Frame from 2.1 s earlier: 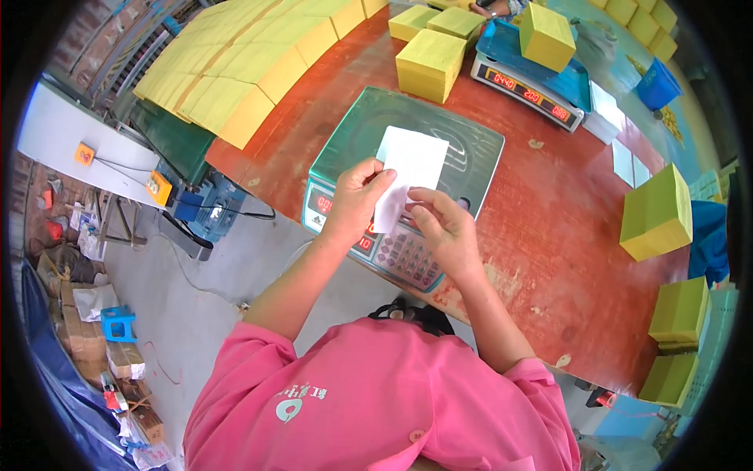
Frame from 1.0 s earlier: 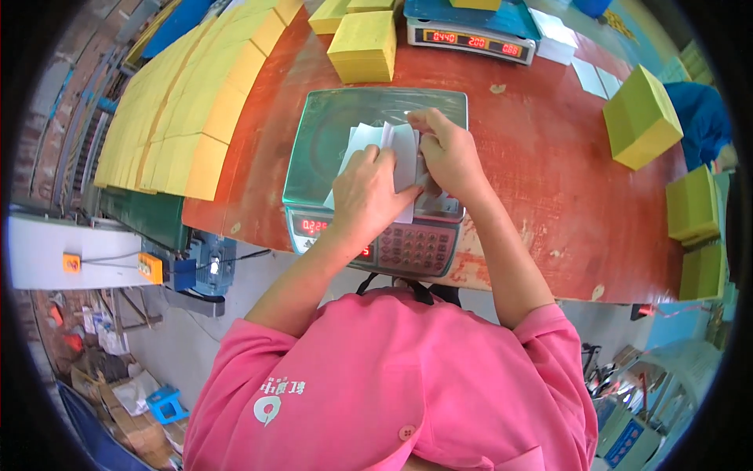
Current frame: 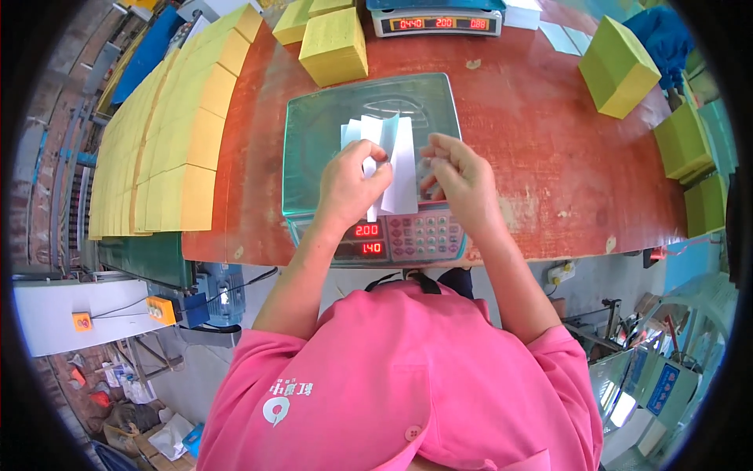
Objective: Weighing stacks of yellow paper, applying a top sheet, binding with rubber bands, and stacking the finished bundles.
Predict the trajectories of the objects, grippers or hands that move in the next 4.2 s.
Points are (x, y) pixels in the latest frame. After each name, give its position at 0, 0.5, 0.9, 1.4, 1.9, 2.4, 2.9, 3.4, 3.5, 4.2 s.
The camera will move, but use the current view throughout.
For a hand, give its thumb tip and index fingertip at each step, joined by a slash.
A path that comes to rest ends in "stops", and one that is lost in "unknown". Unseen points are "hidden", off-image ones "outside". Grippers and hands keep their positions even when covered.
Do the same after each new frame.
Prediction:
right hand: (434, 165)/(431, 142) (397, 147)/(394, 150) (396, 146)/(391, 154) (396, 147)/(390, 155) (398, 146)/(391, 154) (394, 150)/(390, 157) (400, 157)/(397, 158) (410, 161)/(403, 138) stops

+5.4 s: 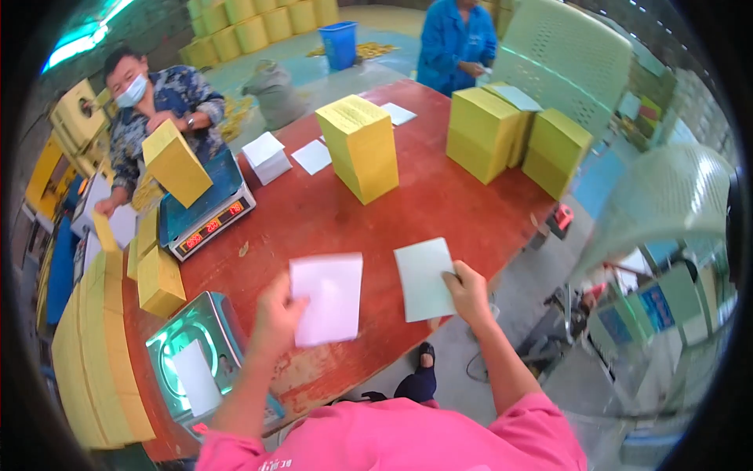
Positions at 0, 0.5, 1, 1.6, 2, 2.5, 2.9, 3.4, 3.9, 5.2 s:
white cover sheet: (327, 299) (335, 113) (337, 124) (341, 122) (350, 126) (395, 179) (457, 279) hidden hidden hidden
white cover sheet: (426, 279) (441, 255) (438, 259) (453, 229) (378, 143) (416, 205) (508, 319) (453, 364) (585, 444) (596, 430)
stack of yellow paper: (359, 148) (359, 148) (359, 148) (359, 148) (363, 152) (399, 204) (448, 303) (459, 330) (547, 372) (578, 423)
left hand: (302, 295)/(298, 260) (319, 115)/(315, 113) (320, 124)/(316, 120) (319, 106)/(301, 85) (351, 121)/(338, 112) (397, 179)/(388, 157) (455, 280)/(467, 244) (424, 259)/(431, 235) (520, 353)/(533, 345) (583, 399)/(579, 388)
right hand: (446, 274)/(447, 274) (459, 251)/(456, 249) (457, 254)/(454, 251) (466, 226)/(458, 220) (382, 141)/(370, 138) (420, 201)/(406, 196) (508, 308)/(498, 313) (464, 366)/(463, 358) (591, 446)/(593, 434) (590, 441)/(598, 429)

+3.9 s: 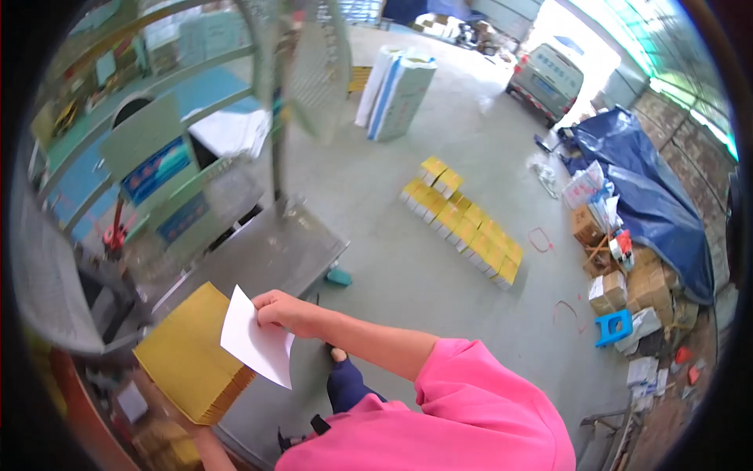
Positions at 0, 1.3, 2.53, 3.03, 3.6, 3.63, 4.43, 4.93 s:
white cover sheet: (255, 338) (287, 253) (279, 249) hidden hidden hidden hidden hidden
stack of yellow paper: (196, 353) (259, 301) (258, 301) (261, 306) (247, 277) (247, 277) (231, 252) (230, 248)
left hand: (179, 390)/(173, 371) (212, 324)/(208, 316) (210, 326)/(213, 320) (211, 336)/(226, 334) (225, 332)/(217, 323) (225, 332)/(217, 324) (177, 260)/(197, 274) (183, 269)/(191, 263)
right hand: (261, 324)/(244, 324) (299, 261)/(288, 246) (292, 259)/(282, 256) (291, 256)/(286, 258) (281, 234)/(272, 228) (281, 234)/(273, 228) (258, 212)/(253, 221) (258, 199)/(246, 202)

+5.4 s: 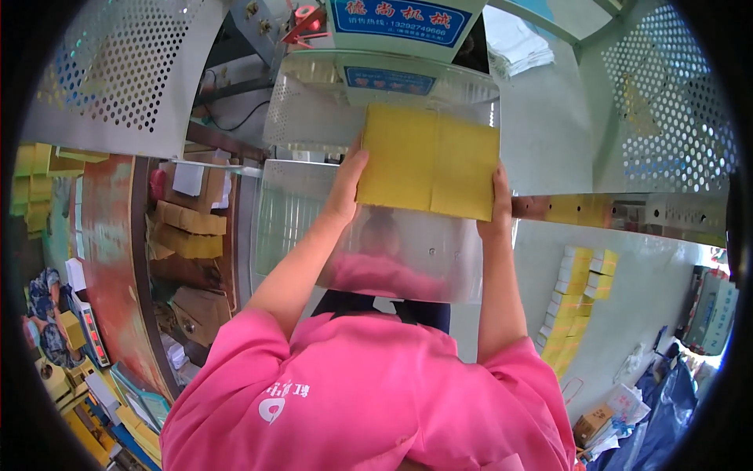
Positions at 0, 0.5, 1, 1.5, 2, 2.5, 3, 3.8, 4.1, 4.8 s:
stack of yellow paper: (428, 162) (430, 169) (437, 166) (417, 160) (410, 166) (385, 249) (395, 229) (386, 237) (430, 283) (557, 352)
left hand: (366, 151)/(373, 131) (372, 167)/(374, 143) (381, 165)/(388, 149) (357, 155)/(369, 142) (362, 178)/(364, 155) (322, 236)/(325, 224) (324, 193)/(347, 189) (328, 203)/(353, 205) (397, 240)/(415, 243) (577, 330)/(569, 332)
right hand: (499, 169)/(485, 154) (502, 187)/(482, 158) (500, 187)/(484, 170) (472, 178)/(466, 160) (471, 178)/(458, 168) (445, 278)/(445, 266) (462, 251)/(459, 234) (448, 241)/(446, 226) (479, 299)/(479, 283) (566, 369)/(560, 356)

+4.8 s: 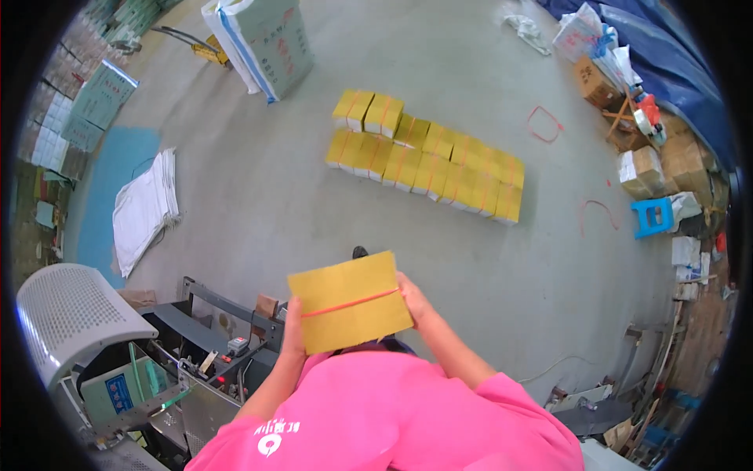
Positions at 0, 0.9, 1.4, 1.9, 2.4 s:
stack of yellow paper: (349, 301) (419, 158) (416, 133) stops
left hand: (296, 298)/(314, 291) (407, 156)/(400, 165) (412, 138)/(409, 147) (398, 141)/(383, 149) (385, 228)/(383, 235)
right hand: (393, 273)/(379, 273) (430, 129)/(425, 142) (413, 111)/(412, 119) (439, 101)/(438, 104) (420, 215)/(416, 217)

